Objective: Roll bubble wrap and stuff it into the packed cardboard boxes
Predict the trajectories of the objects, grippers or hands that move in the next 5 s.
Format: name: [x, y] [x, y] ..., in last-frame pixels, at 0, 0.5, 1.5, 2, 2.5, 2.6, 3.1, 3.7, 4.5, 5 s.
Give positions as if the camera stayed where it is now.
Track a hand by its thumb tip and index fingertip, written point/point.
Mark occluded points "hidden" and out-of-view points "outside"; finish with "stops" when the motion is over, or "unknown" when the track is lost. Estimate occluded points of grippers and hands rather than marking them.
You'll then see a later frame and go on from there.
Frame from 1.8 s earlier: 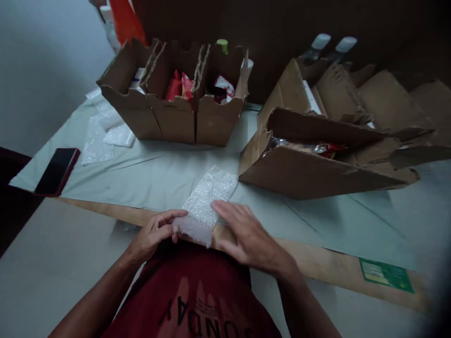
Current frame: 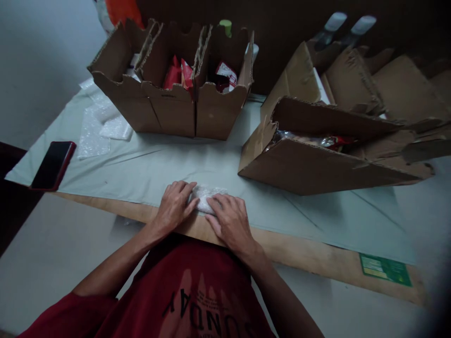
bubble wrap sheet: [205, 199] [209, 218] [393, 169] [355, 173] [340, 179] [309, 190] hidden hidden hidden hidden
cardboard box with rice cracker pack: [324, 148] [324, 148] [343, 154] [351, 149] [307, 161] [281, 166] [295, 178] [296, 159] [279, 100] [279, 76]
left hand: [194, 196]/[196, 186] [210, 212]/[210, 212] [281, 168]/[297, 171] [283, 167]/[308, 146] unknown
right hand: [210, 209]/[207, 200] [217, 225]/[215, 211] [436, 163]/[412, 166] [378, 165]/[372, 162] [327, 199]/[327, 189] [300, 205]/[302, 191] [317, 227]/[323, 212] [297, 201]/[297, 195] [278, 185]/[274, 177] [276, 180]/[269, 174]

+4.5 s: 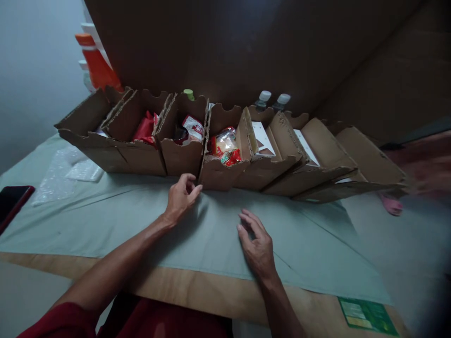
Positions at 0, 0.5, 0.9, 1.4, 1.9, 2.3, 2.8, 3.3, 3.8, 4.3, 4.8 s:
bubble wrap sheet: [54, 182] [54, 182] [54, 182] [54, 182] [54, 182] [54, 182] [54, 182] [84, 188] [175, 246] [197, 242] [203, 252]
cardboard box with rice cracker pack: [225, 150] [223, 132] stops
cardboard box with maroon and white packets: [185, 136] [185, 136] [183, 136] [181, 198] [219, 219] [241, 186] [238, 184] stops
left hand: [200, 186]/[198, 180] [202, 199]/[206, 192] [164, 234]/[170, 231] [131, 239]/[137, 232] [173, 244]/[166, 208] [192, 216]/[186, 184] [99, 194]/[104, 183] [96, 210]/[101, 210] [174, 283]/[188, 268] [178, 231]/[187, 227] [175, 243]/[180, 234]
right hand: [239, 223]/[237, 214] [235, 219]/[230, 212] [191, 153]/[192, 137] [210, 242]/[206, 242] [249, 282]/[255, 252] [256, 218]/[260, 205] [178, 238]/[173, 234] [159, 246]/[155, 237] [205, 251]/[202, 239] [206, 254]/[198, 243] [232, 260]/[230, 244]

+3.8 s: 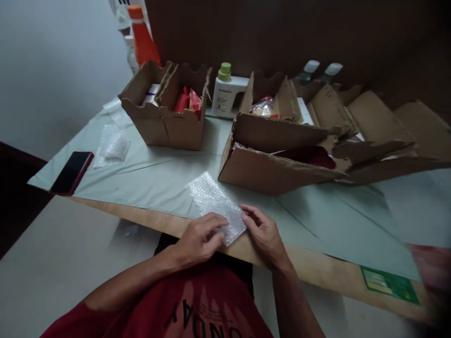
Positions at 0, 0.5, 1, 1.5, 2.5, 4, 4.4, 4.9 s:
bubble wrap sheet: [217, 207] [232, 208] [239, 216] [234, 218] [231, 236] [212, 213] [210, 213] [206, 201]
left hand: [220, 232]/[230, 222] [214, 198]/[222, 196] [214, 207]/[216, 201] [210, 231]/[216, 210] [199, 211]/[207, 198] [197, 186]/[204, 172] [189, 248]/[207, 233] [193, 216]/[189, 197]
right hand: [242, 214]/[237, 206] [241, 218]/[233, 209] [266, 224]/[264, 212] [267, 224]/[257, 222] [281, 253]/[272, 232] [229, 236]/[230, 214] [226, 229]/[220, 225] [232, 236]/[225, 227]

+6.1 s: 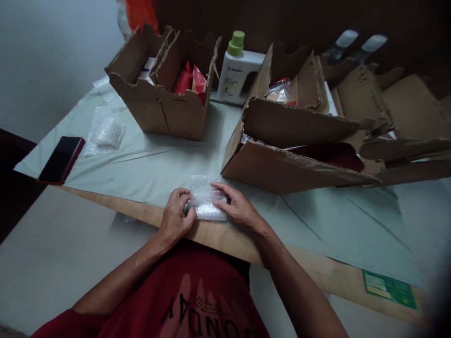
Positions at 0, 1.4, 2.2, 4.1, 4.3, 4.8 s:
bubble wrap sheet: [208, 199] [216, 218] [289, 129] [299, 160] [298, 157] [260, 150]
cardboard box with maroon and white packets: [300, 150] [300, 150] [300, 150] [300, 150] [300, 155] [248, 146]
left hand: [190, 206]/[194, 200] [201, 215]/[208, 209] [220, 191]/[229, 185] [225, 178]/[223, 146] [254, 175]/[240, 134] [209, 188]/[185, 142]
right hand: [214, 203]/[209, 183] [229, 222]/[229, 210] [324, 120]/[316, 128] unknown

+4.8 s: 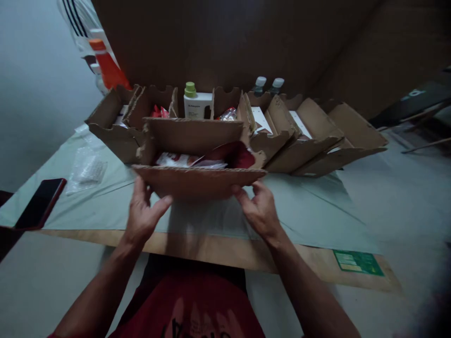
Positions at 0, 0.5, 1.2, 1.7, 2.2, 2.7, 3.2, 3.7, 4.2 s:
bubble wrap sheet: [210, 164] [203, 180] [194, 161] [204, 136] [203, 118] stops
cardboard box with maroon and white packets: [199, 162] [188, 181] [177, 160] [194, 137] [192, 117] stops
cardboard box with red snack bag: [155, 106] [155, 106] [155, 106] [155, 106] [155, 106] [151, 124] [193, 190] [217, 169] [225, 158]
left hand: [176, 200]/[155, 167] [176, 239]/[150, 208] [182, 231]/[162, 202] [213, 193]/[194, 167] [206, 181]/[192, 156] [136, 215]/[135, 204] [144, 215]/[123, 190] [183, 196]/[177, 175] [106, 184]/[98, 175]
right hand: [238, 191]/[235, 186] [224, 179]/[223, 166] [207, 151]/[206, 136] [222, 163]/[213, 162] [211, 162]/[208, 160] [163, 141]/[157, 139] [248, 190]/[245, 178] [237, 195]/[241, 190] [246, 206]/[249, 197]

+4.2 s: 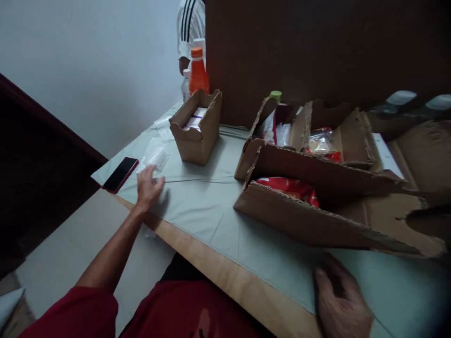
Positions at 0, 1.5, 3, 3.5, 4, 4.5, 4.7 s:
bubble wrap sheet: [156, 160] [261, 256] [251, 249] [223, 241] [214, 219] [214, 210] [212, 212]
left hand: [165, 178]/[162, 168] [221, 243]/[226, 235] [213, 230]/[217, 221] [202, 205]/[204, 195] [198, 254]/[210, 230] [200, 224]/[207, 207] [200, 233]/[206, 218]
right hand: [317, 268]/[321, 255] [359, 335]/[351, 324] [302, 278]/[299, 266] [249, 271]/[250, 243] [224, 251]/[217, 244] [221, 247]/[212, 233] [218, 238]/[209, 232]

